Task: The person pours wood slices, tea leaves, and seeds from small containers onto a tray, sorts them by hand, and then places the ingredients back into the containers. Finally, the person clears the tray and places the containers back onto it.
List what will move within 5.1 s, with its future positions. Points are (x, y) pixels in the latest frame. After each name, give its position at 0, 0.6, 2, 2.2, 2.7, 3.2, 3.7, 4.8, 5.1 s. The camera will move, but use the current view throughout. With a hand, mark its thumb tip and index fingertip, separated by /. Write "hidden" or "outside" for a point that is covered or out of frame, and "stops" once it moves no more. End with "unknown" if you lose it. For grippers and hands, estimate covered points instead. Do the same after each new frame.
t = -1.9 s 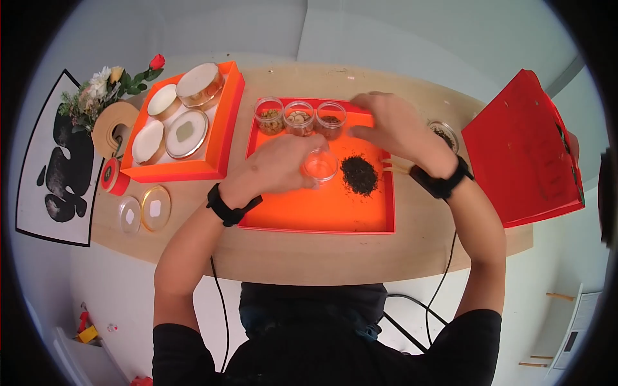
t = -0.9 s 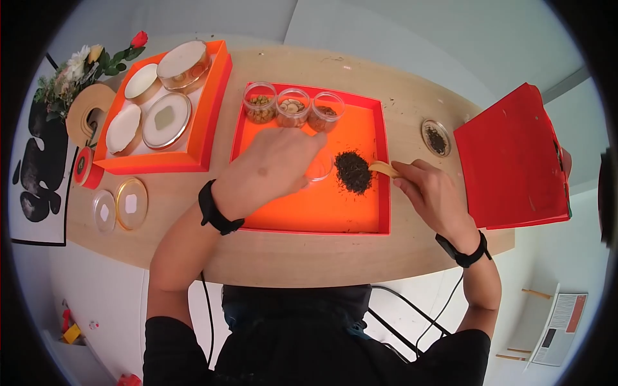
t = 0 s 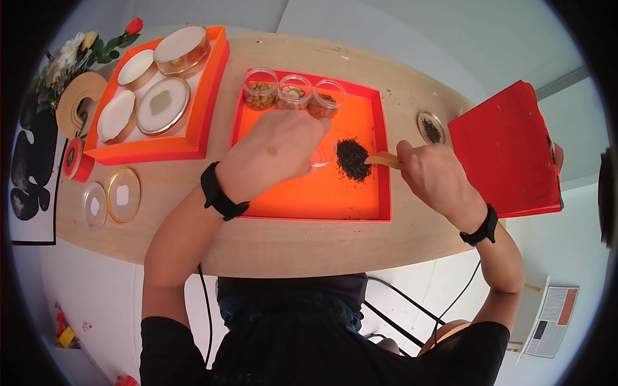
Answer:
small clear plastic jar: (323, 152) (325, 150) (330, 146) (333, 148) (335, 149) (337, 149) (334, 153) stops
bamboo tea tongs: (388, 160) (372, 160) (370, 159) (374, 160) (384, 159) (382, 146) (359, 149) (378, 161) (381, 164)
left hand: (303, 162)/(311, 135) (301, 161)/(306, 134) (305, 154)/(321, 125) (308, 158)/(330, 127) (311, 160)/(330, 124) (315, 160)/(330, 128) (318, 162)/(329, 133) (309, 162)/(325, 123) (310, 161)/(327, 123)
right hand: (403, 164)/(414, 163) (390, 159)/(398, 160) (390, 160)/(397, 163) (396, 164)/(400, 166) (405, 168)/(409, 167) (404, 159)/(412, 159) (386, 162)/(388, 155) (393, 166)/(398, 163) (392, 169)/(402, 168)

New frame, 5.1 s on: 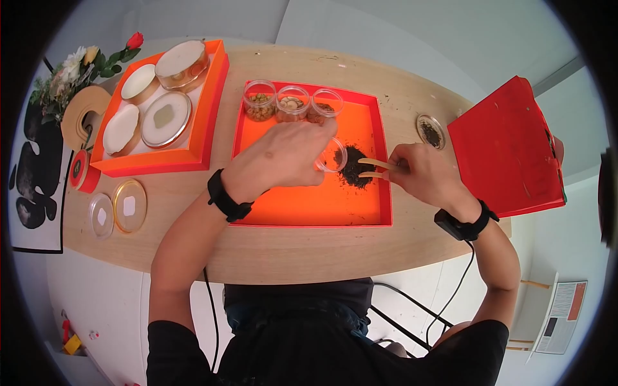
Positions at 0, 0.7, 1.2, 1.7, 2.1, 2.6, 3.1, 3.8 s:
bamboo tea tongs: (380, 169) (383, 181) (375, 178) (368, 174) (369, 174) (385, 162) (368, 155) (372, 162)
left hand: (310, 169)/(325, 131) (310, 170)/(326, 129) (310, 170)/(325, 132) (310, 169)/(322, 133) (310, 168)/(326, 131) (320, 166)/(334, 134) (320, 171)/(332, 136) (305, 167)/(315, 138)
right hand: (391, 174)/(401, 173) (392, 190)/(392, 185) (393, 180)/(396, 182) (388, 177)/(387, 176) (384, 176)/(390, 177) (403, 166)/(408, 168) (377, 163)/(389, 160) (378, 163)/(385, 165)

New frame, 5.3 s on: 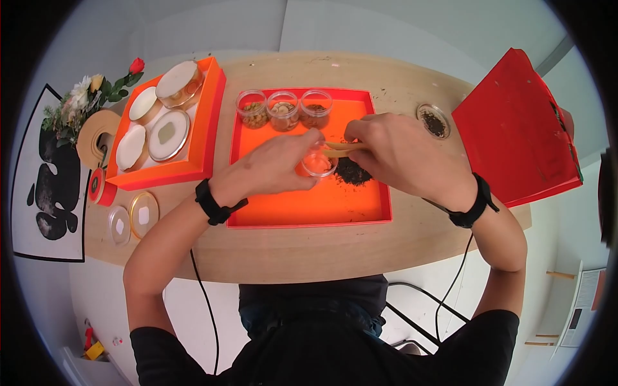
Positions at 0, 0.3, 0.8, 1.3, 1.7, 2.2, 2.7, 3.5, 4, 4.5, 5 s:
bamboo tea tongs: (343, 150) (364, 118) (385, 128) (394, 135) stops
dark loose tea leaves: (352, 171) (352, 171) (352, 171) (352, 171) (345, 164) (350, 163) (344, 142) (328, 171) (354, 170) stops
left hand: (313, 179)/(317, 143) (307, 182)/(312, 149) (306, 183)/(311, 150) (300, 183)/(307, 150) (304, 184)/(310, 151) (303, 182)/(306, 149) (313, 181)/(310, 153) (315, 187)/(310, 160) (311, 184)/(310, 155) (302, 188)/(308, 152) (304, 188)/(309, 152)
right hand: (359, 150)/(369, 146) (373, 120)/(374, 124) (390, 124)/(390, 129) (390, 115)/(389, 113) (346, 170)/(340, 151) (352, 158)/(350, 153) (341, 151)/(339, 146) (330, 160)/(320, 159) (347, 150)/(346, 144) (354, 168)/(352, 156) (358, 159)/(354, 156)

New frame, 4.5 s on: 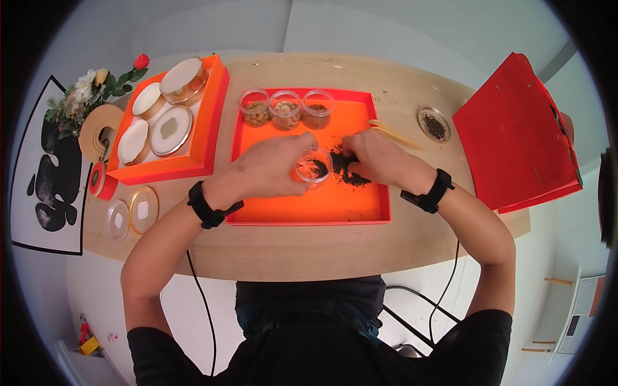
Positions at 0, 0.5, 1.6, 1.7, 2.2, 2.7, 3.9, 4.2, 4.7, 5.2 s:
dark loose tea leaves: (348, 167) (352, 166) (324, 173) (324, 173) (351, 172) (345, 166) (338, 147) (321, 175) (351, 170) (346, 170)
left hand: (302, 186)/(308, 151) (304, 186)/(310, 151) (314, 187)/(315, 161) (314, 187)/(313, 163) (309, 188)/(313, 155) (303, 188)/(308, 155) (313, 190)/(314, 157) (313, 194)/(312, 163) (304, 193)/(306, 157) (300, 194)/(304, 158)
right hand: (354, 168)/(352, 156) (358, 160)/(354, 156) (330, 161)/(325, 158) (329, 162)/(325, 160) (341, 153)/(341, 151) (359, 184)/(355, 155) (339, 158)/(333, 151) (327, 165)/(317, 163) (339, 147)/(333, 138) (347, 165)/(342, 158)

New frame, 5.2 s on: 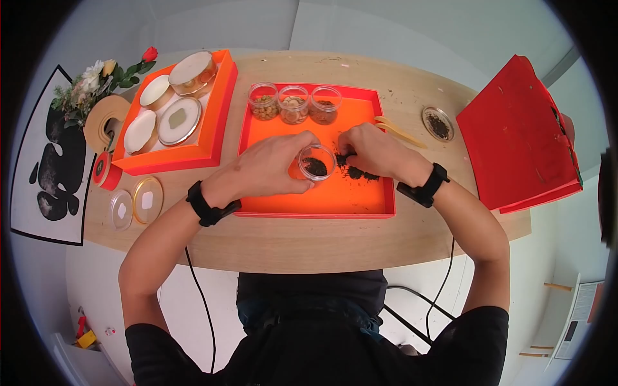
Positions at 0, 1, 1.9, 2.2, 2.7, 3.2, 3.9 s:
dark loose tea leaves: (352, 164) (324, 170) (354, 165) (356, 166) (336, 154) (358, 172) (353, 164)
right hand: (353, 160)/(349, 153) (333, 159)/(330, 161) (361, 164)/(356, 155) (365, 159)/(360, 154) (342, 161)/(339, 156) (336, 150)/(332, 145) (354, 164)/(354, 160)

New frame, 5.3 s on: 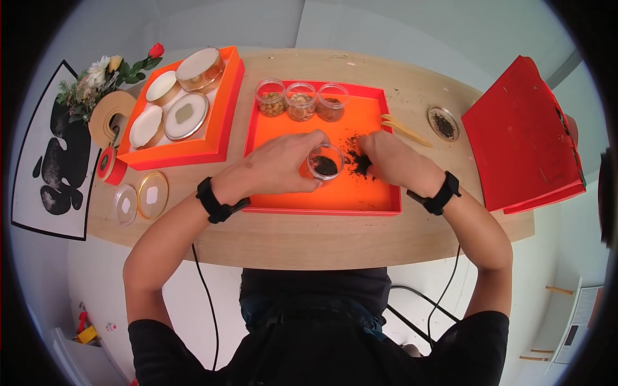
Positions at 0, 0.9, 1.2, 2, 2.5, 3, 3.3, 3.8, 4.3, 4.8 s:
dark loose tea leaves: (360, 163) (366, 156) (339, 158) (365, 170) (358, 161) (367, 152) (330, 164) (367, 168) (361, 161) (370, 149)
right hand: (373, 166)/(368, 154) (372, 151)/(370, 147) (351, 152)/(348, 151) (354, 150)/(354, 147) (362, 166)/(356, 154) (367, 153)/(365, 148) (342, 159)/(340, 153) (359, 146)/(359, 146) (370, 161)/(368, 154) (375, 150)/(371, 147)

